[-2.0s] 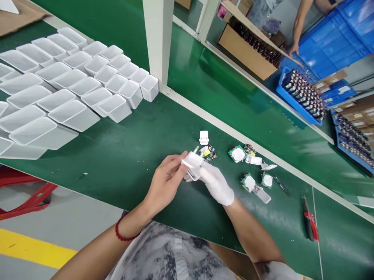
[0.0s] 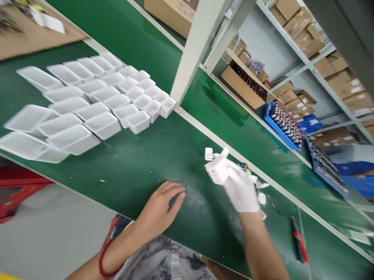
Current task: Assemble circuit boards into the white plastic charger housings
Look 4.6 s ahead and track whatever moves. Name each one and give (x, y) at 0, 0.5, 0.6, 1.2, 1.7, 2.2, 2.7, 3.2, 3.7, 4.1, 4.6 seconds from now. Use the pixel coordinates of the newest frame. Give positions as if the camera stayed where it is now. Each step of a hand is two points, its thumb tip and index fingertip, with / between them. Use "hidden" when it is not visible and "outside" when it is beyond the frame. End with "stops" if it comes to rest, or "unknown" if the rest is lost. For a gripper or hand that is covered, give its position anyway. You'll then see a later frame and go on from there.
white charger housing with plug cap: (217, 168) (254, 138) (257, 140) (296, 162) stops
white plastic charger housing: (74, 140) (74, 140) (74, 140) (177, 175) (194, 191) (199, 187) (199, 187) (205, 196) stops
green circuit board with plug cap: (209, 156) (209, 156) (209, 156) (219, 168) (231, 185) (230, 185) (229, 189) (230, 198) (228, 198) (227, 196) (218, 194)
left hand: (185, 194)/(190, 193) (105, 159)/(102, 147) (92, 154)/(90, 144) (180, 181)/(179, 184) (191, 207)/(200, 176) (198, 205)/(199, 171) (197, 218)/(200, 176) (207, 202)/(213, 184) (204, 201)/(211, 183) stops
right hand: (229, 165)/(225, 158) (248, 137)/(251, 137) (250, 140)/(254, 140) (213, 170)/(214, 158) (229, 195)/(230, 156) (224, 197)/(234, 159) (223, 205)/(233, 163) (218, 214)/(233, 172) (216, 214)/(231, 173) (215, 213)/(231, 173) (211, 219)/(227, 175)

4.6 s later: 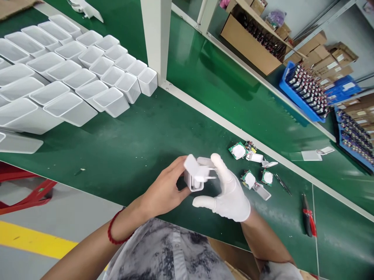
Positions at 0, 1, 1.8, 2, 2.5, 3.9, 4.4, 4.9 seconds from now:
white plastic charger housing: (194, 179) (194, 173) (193, 173) (197, 174) (201, 173) (235, 116) (253, 100) (322, 155)
green circuit board with plug cap: (196, 180) (194, 173) (192, 172) (196, 173) (200, 172) (243, 115) (255, 96) (324, 154)
white plastic charger housing: (112, 101) (112, 101) (112, 101) (112, 101) (112, 101) (112, 101) (112, 101) (124, 125)
green circuit board with plug cap: (82, 7) (82, 7) (82, 7) (82, 7) (82, 7) (82, 7) (82, 7) (185, 58)
left hand: (192, 183)/(199, 165) (187, 169)/(192, 153) (187, 164)/(193, 155) (189, 163)/(192, 154) (195, 165)/(195, 155) (164, 169)/(172, 163) (105, 116)/(98, 99) (125, 132)/(128, 135)
right hand: (196, 205)/(214, 155) (193, 170)/(186, 157) (198, 168)/(188, 153) (198, 173)/(189, 155) (193, 179)/(198, 156) (241, 119)/(242, 111) (248, 99)/(265, 87) (202, 95)/(206, 91)

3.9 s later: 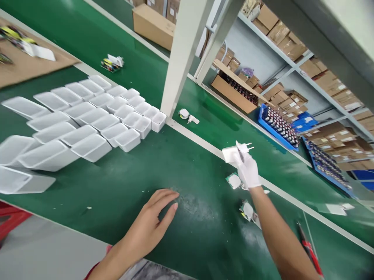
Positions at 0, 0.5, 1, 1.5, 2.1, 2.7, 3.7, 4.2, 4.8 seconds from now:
white plastic charger housing: (231, 155) (242, 142) (293, 191) stops
green circuit board with plug cap: (236, 154) (244, 140) (294, 191) stops
white plastic charger housing: (128, 139) (128, 139) (137, 161) (166, 185) (185, 202) (195, 208) (194, 208) (190, 205) (197, 208)
green circuit board with plug cap: (185, 114) (185, 114) (196, 118) (219, 143) (213, 214) (208, 213) (202, 211) (195, 205) (199, 209)
left hand: (172, 203)/(178, 196) (123, 154)/(118, 139) (139, 169)/(140, 171) (176, 198)/(166, 168) (189, 217)/(194, 192) (202, 213)/(205, 195) (201, 214)/(203, 194) (200, 213)/(192, 193) (195, 201)/(199, 194)
right hand: (233, 152)/(233, 145) (236, 136)/(248, 127) (199, 129)/(202, 126) (213, 143)/(215, 135) (213, 216)/(213, 193) (222, 220)/(218, 207) (214, 219)/(208, 201) (204, 218)/(203, 191) (203, 215)/(190, 201)

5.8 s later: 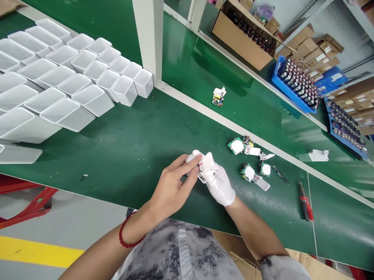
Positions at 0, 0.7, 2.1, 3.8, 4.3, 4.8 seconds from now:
white plastic charger housing: (204, 169) (208, 167) (204, 159) (286, 119) stops
green circuit board with plug cap: (205, 167) (209, 166) (208, 158) (287, 115) stops
white plastic charger housing: (69, 114) (69, 114) (69, 114) (69, 114) (147, 154) (180, 168)
green circuit board with plug cap: (218, 98) (218, 98) (218, 98) hidden (270, 141) (206, 164)
left hand: (197, 169)/(204, 159) (200, 165)/(203, 155) (191, 173)/(192, 170) (74, 129)/(62, 117) (155, 160)/(150, 165) (190, 177)/(176, 150)
right hand: (199, 167)/(192, 156) (203, 170)/(194, 159) (205, 168)/(204, 154) unknown

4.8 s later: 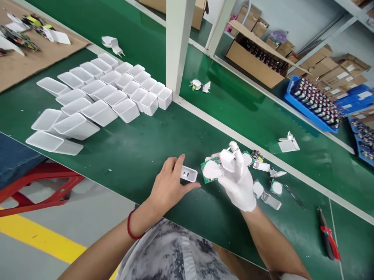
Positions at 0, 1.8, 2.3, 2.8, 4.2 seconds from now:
white plastic charger housing: (188, 174) (212, 183) (208, 179) (201, 177) (207, 175)
green circuit board with plug cap: (212, 170) (223, 181) (209, 177) (203, 176) (210, 174)
left hand: (197, 184)/(186, 157) (206, 191)/(218, 171) (210, 188)/(209, 169) (196, 182)/(195, 171) (200, 175)/(200, 172)
right hand: (221, 177)/(233, 142) (218, 205)/(225, 169) (213, 190)/(215, 164) (204, 182)/(204, 166) (200, 182)/(203, 164)

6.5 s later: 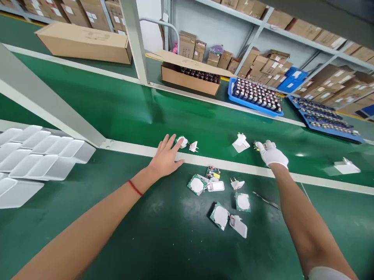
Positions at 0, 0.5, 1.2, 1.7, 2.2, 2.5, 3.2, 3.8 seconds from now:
green circuit board with plug cap: (259, 147) (239, 162) (152, 230) outside (119, 230) (120, 249) (135, 249) (128, 260)
green circuit board with plug cap: (182, 142) (194, 144) (198, 175) stops
white plastic charger housing: (18, 194) (18, 194) (18, 194) (18, 194) outside outside (125, 252) (143, 241)
left hand: (183, 159)/(183, 139) (189, 149)/(192, 132) (129, 270)/(143, 211) outside/(88, 279) outside outside (122, 274)/(126, 244) (139, 262)/(142, 217)

